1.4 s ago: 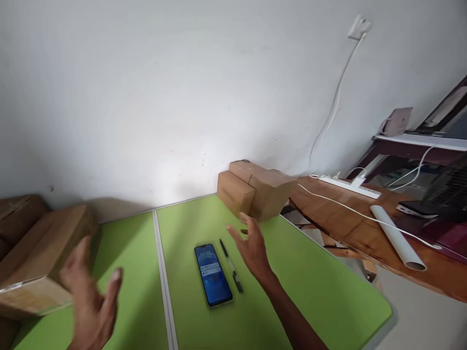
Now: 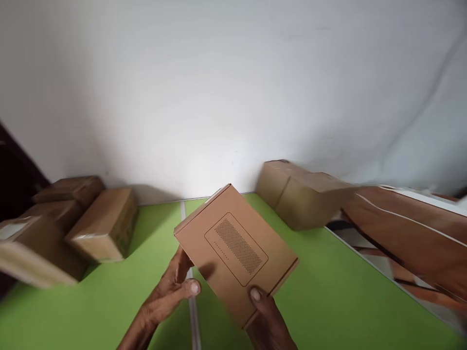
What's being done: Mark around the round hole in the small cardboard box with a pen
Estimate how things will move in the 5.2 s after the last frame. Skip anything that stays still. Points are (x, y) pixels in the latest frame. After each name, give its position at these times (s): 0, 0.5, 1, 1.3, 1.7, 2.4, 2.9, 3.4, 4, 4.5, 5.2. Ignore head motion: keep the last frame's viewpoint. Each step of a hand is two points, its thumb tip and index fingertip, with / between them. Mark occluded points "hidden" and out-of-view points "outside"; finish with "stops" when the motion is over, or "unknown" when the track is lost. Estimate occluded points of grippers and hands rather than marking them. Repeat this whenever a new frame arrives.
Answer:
small flat cardboard box with round hole: (235, 253) (146, 325) (145, 338) (177, 335) outside (167, 326) (130, 338) (157, 339) (86, 339) outside outside
left hand: (193, 276)/(197, 235) outside/(131, 298) outside/(138, 314) outside/(104, 302) (59, 328)/(109, 291) outside/(99, 302) (29, 343)/(76, 285) outside/(108, 296) (50, 342)/(80, 313) (70, 330)/(46, 278) (137, 347)/(143, 297)

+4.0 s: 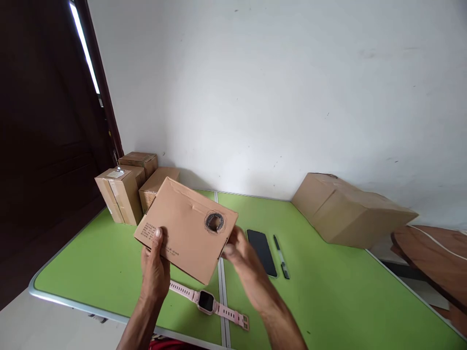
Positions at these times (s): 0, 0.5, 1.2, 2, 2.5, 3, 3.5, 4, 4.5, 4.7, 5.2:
small flat cardboard box with round hole: (187, 229) (207, 238) (234, 257) (219, 242) (195, 240) (228, 248) (228, 245) (247, 275) (237, 269) stops
black and clear pen: (281, 257) (281, 257) (281, 257) (281, 257) (281, 257) (281, 257) (290, 258) (302, 280) (273, 274) (272, 274) (308, 283)
left hand: (160, 229)/(164, 228) (178, 223)/(155, 198) (223, 236)/(217, 222) (217, 218)/(198, 221) (195, 221)/(183, 218) (226, 237)/(208, 229) (225, 233)/(209, 230) (237, 258)/(221, 245) (227, 255)/(214, 242) stops
right hand: (231, 237)/(222, 217) (230, 235)/(233, 211) (247, 239)/(239, 203) (226, 221)/(235, 211) (197, 222)/(212, 215) (285, 237)/(279, 237) (287, 246)/(293, 255) (279, 266)/(274, 251) (249, 261)/(244, 248) (248, 259)/(242, 249) (271, 260)/(266, 260)

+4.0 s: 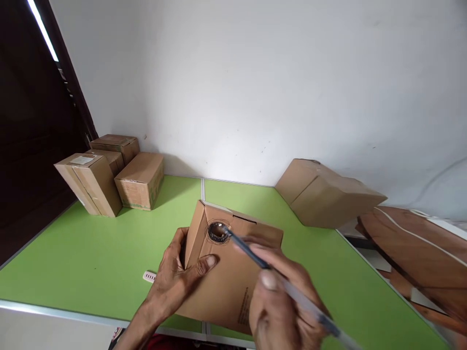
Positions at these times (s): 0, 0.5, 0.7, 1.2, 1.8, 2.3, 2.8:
small flat cardboard box with round hole: (228, 269) (216, 265) (217, 266) (218, 264) (199, 248) (179, 235) (192, 242)
black and clear pen: (288, 287) (253, 276) (252, 277) (293, 286) (330, 278) (275, 254) (275, 254)
left hand: (217, 253)/(202, 236) (206, 252)/(195, 235) (206, 252)/(195, 236) (207, 251)/(196, 235) (190, 236)/(178, 227) (170, 225)/(158, 219) (183, 230)/(170, 223)
right hand: (262, 265)/(257, 249) (229, 258)/(224, 246) (229, 256)/(222, 246) (253, 256)/(249, 256) (283, 238)/(279, 225) (262, 249)/(264, 243) (231, 244)/(247, 241)

